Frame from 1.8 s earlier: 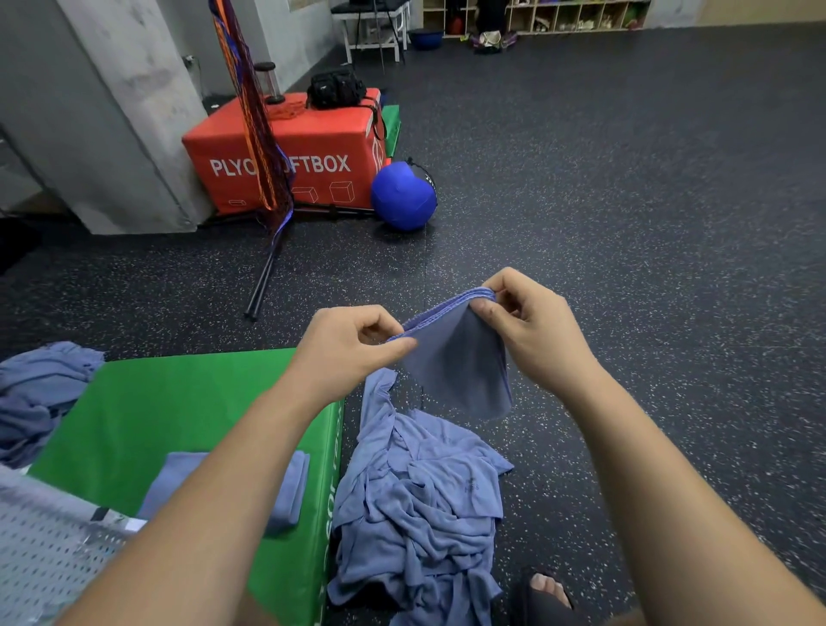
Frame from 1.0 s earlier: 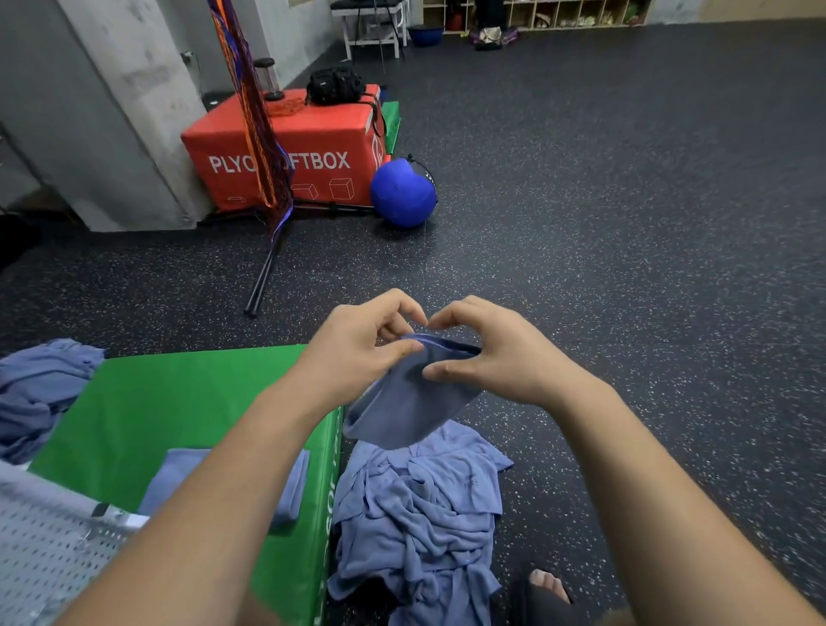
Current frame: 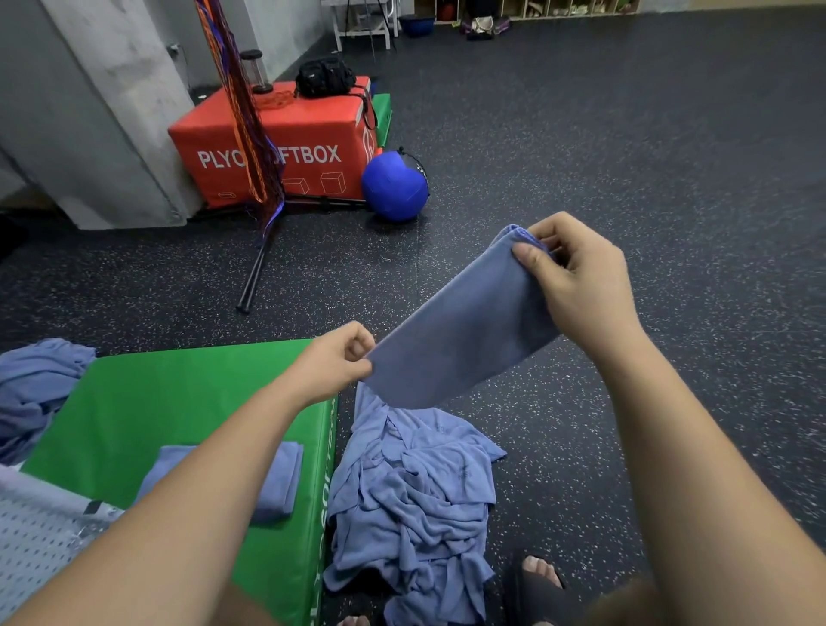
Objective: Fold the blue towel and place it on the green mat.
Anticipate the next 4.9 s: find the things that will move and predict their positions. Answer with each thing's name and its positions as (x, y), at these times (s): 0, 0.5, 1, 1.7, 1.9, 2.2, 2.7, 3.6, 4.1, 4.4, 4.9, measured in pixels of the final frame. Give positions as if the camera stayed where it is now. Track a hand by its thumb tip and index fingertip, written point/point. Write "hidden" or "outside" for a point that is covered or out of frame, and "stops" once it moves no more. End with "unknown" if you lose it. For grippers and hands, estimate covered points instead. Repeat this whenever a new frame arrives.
blue towel: (465, 329) (448, 325) (412, 393) (454, 332) (457, 315) (463, 319) (439, 369) (412, 378) (388, 351) (378, 348) (366, 341)
left hand: (363, 372)/(371, 359) (363, 326)/(358, 327) (408, 319)/(397, 301) (424, 331)/(425, 325) (400, 319)/(387, 308) (414, 330)/(403, 298) (424, 349)/(407, 322) (414, 336)/(413, 330) (378, 326)/(392, 314) (359, 317)/(372, 299) (351, 309)/(361, 291)
right hand: (524, 247)/(526, 252) (515, 257)/(522, 245) (406, 342)/(413, 338) (458, 277)/(456, 281) (481, 269)/(481, 270) (481, 270)/(483, 274) (440, 316)/(443, 317) (431, 318)/(427, 326) (423, 330)/(417, 304) (428, 371)/(432, 338) (432, 358)/(402, 338)

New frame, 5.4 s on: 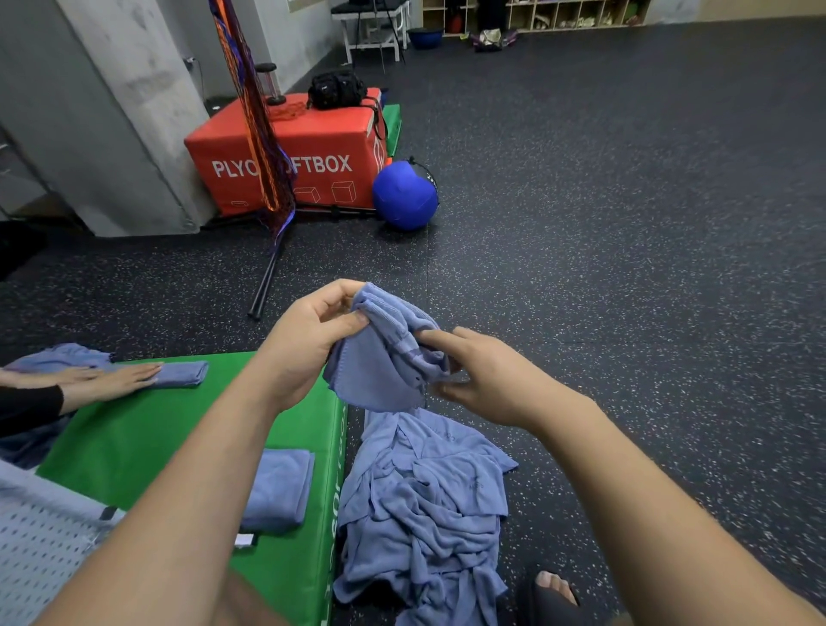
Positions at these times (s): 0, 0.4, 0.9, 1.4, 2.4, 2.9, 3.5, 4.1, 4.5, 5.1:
blue towel: (385, 351) (393, 351) (475, 376) (478, 354) (400, 378) (325, 377) (217, 401) (193, 464) (198, 474) (188, 475)
left hand: (368, 320)/(378, 302) (352, 319)/(360, 296) (426, 339)/(420, 328) (465, 364)/(419, 345) (366, 387)/(391, 327) (324, 354)/(328, 336) (209, 394)/(220, 377) (175, 443)/(177, 442) (221, 478)/(207, 471) (247, 483)/(220, 454)
right hand: (433, 389)/(417, 345) (450, 338)/(464, 343) (446, 317)/(480, 331) (466, 297)/(510, 320) (441, 354)/(448, 368) (372, 339)/(384, 350) (262, 392)/(279, 393) (220, 470)/(224, 468) (255, 484)/(253, 477) (374, 479)/(368, 480)

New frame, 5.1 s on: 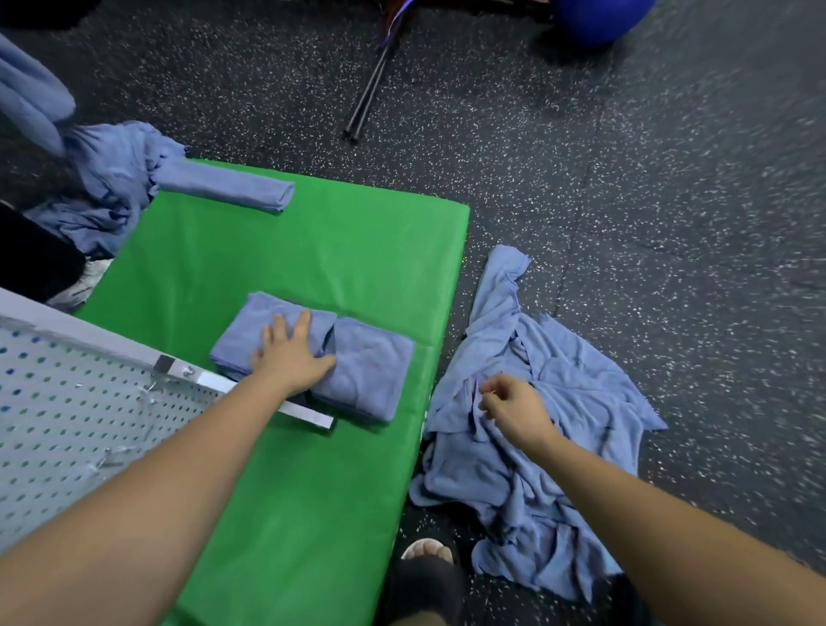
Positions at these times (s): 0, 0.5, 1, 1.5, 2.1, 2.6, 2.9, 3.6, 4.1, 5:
blue towel: hidden (489, 408) (503, 418) (559, 378) outside outside outside outside outside outside
left hand: (333, 357)/(304, 312) (463, 399)/(461, 388) (484, 409)/(479, 410) (591, 336)/(595, 333) (758, 306)/(765, 302) outside outside/(783, 26) outside unknown
right hand: (491, 402)/(483, 401) (504, 437)/(508, 432) (524, 440)/(520, 435) (590, 371)/(588, 300) outside outside outside unknown

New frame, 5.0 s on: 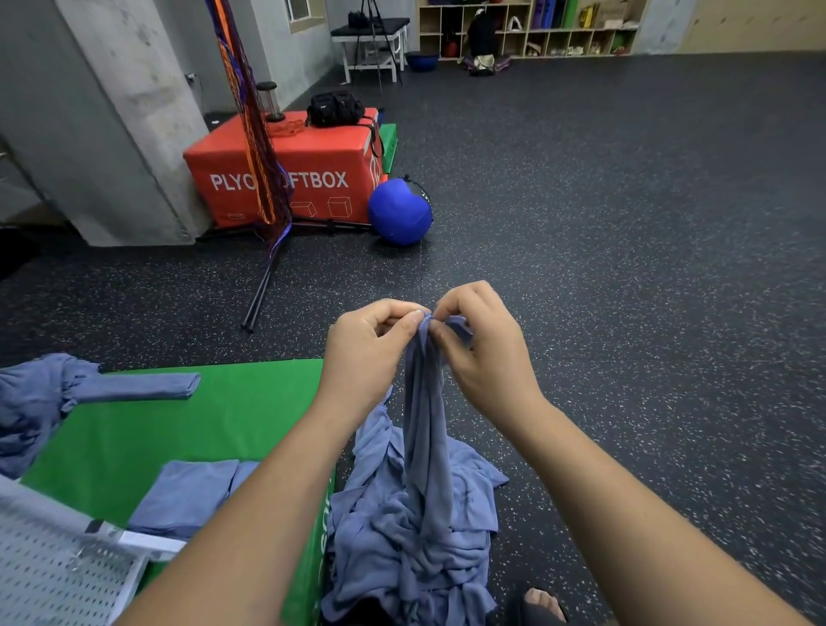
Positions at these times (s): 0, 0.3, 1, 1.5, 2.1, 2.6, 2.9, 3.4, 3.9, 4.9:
blue towel: (427, 432) (427, 427) (439, 427) (425, 429) (431, 383) (443, 395) (427, 408) (451, 405) (476, 367) (467, 406)
left hand: (416, 317)/(424, 314) (411, 313)/(418, 309) (429, 325)/(430, 299) (410, 320)/(415, 311) (368, 293)/(374, 283) (405, 307)/(414, 298) (424, 320)/(433, 312) (450, 351)/(425, 323) (427, 386)/(423, 367) (376, 422)/(367, 409)
right hand: (439, 325)/(444, 324) (445, 320)/(452, 321) (444, 313)/(451, 320) (438, 338)/(446, 324) (492, 290)/(502, 294) (476, 319)/(481, 291) (439, 325)/(441, 314) (469, 302)/(458, 304) (538, 267)/(528, 272) (575, 266)/(578, 278)

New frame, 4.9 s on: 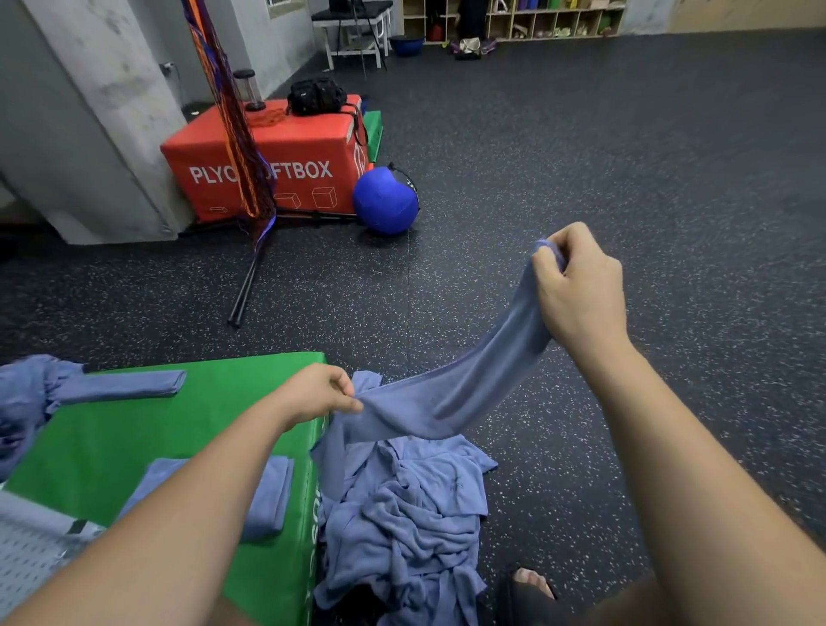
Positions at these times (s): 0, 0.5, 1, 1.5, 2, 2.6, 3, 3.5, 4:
blue towel: (445, 394) (435, 428) (450, 381) (438, 350) (449, 358) (384, 406) (408, 399) (400, 407) (411, 403)
left hand: (358, 413)/(348, 400) (416, 373)/(413, 366) (406, 393)/(391, 372) (362, 354)/(350, 351) (363, 334)/(355, 324) (380, 343)/(368, 329) (395, 348)/(380, 318) (410, 349)/(396, 322) (392, 351)/(399, 316)
right hand: (547, 249)/(550, 261) (413, 383)/(421, 360) (445, 334)/(461, 334) (489, 308)/(502, 315) (486, 311)/(493, 305) (416, 340)/(417, 325) (404, 350)/(417, 344) (426, 349)/(409, 344) (402, 345)/(406, 339)

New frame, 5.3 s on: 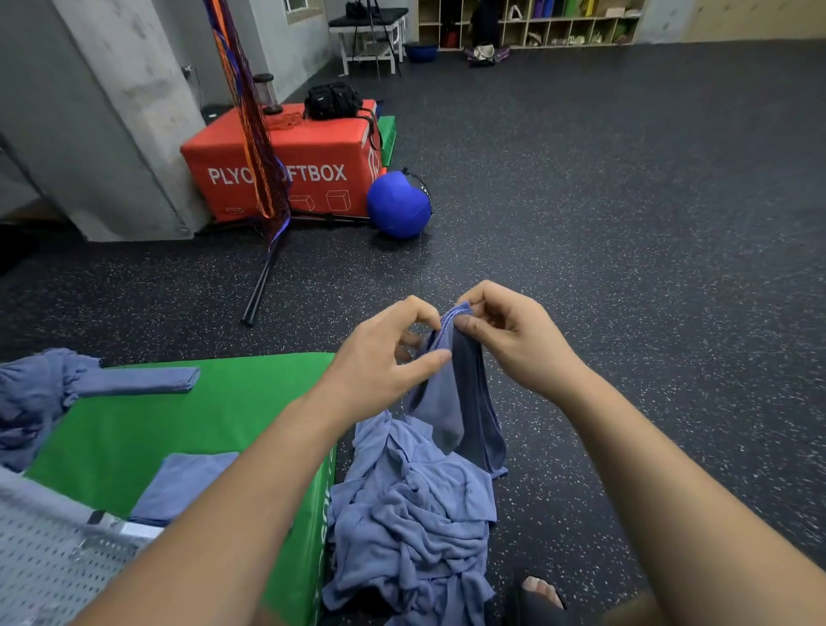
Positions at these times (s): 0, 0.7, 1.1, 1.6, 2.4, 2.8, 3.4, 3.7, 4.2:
blue towel: (458, 387) (468, 370) (482, 363) (483, 368) (482, 361) (455, 371) (437, 399) (435, 424) (470, 370)
left hand: (441, 356)/(438, 331) (401, 356)/(416, 356) (449, 361)/(432, 363) (445, 344)/(442, 334) (448, 368)/(425, 366) (414, 340)/(400, 329) (427, 348)/(423, 344) (434, 361)/(429, 353) (421, 413)/(418, 402)
right hand: (459, 318)/(459, 318) (483, 302)/(491, 308) (487, 295)/(495, 304) (501, 286)/(507, 297) (506, 290)/(510, 296) (497, 308)/(501, 311) (476, 361)/(468, 340) (429, 371)/(438, 358) (471, 310)/(482, 307)

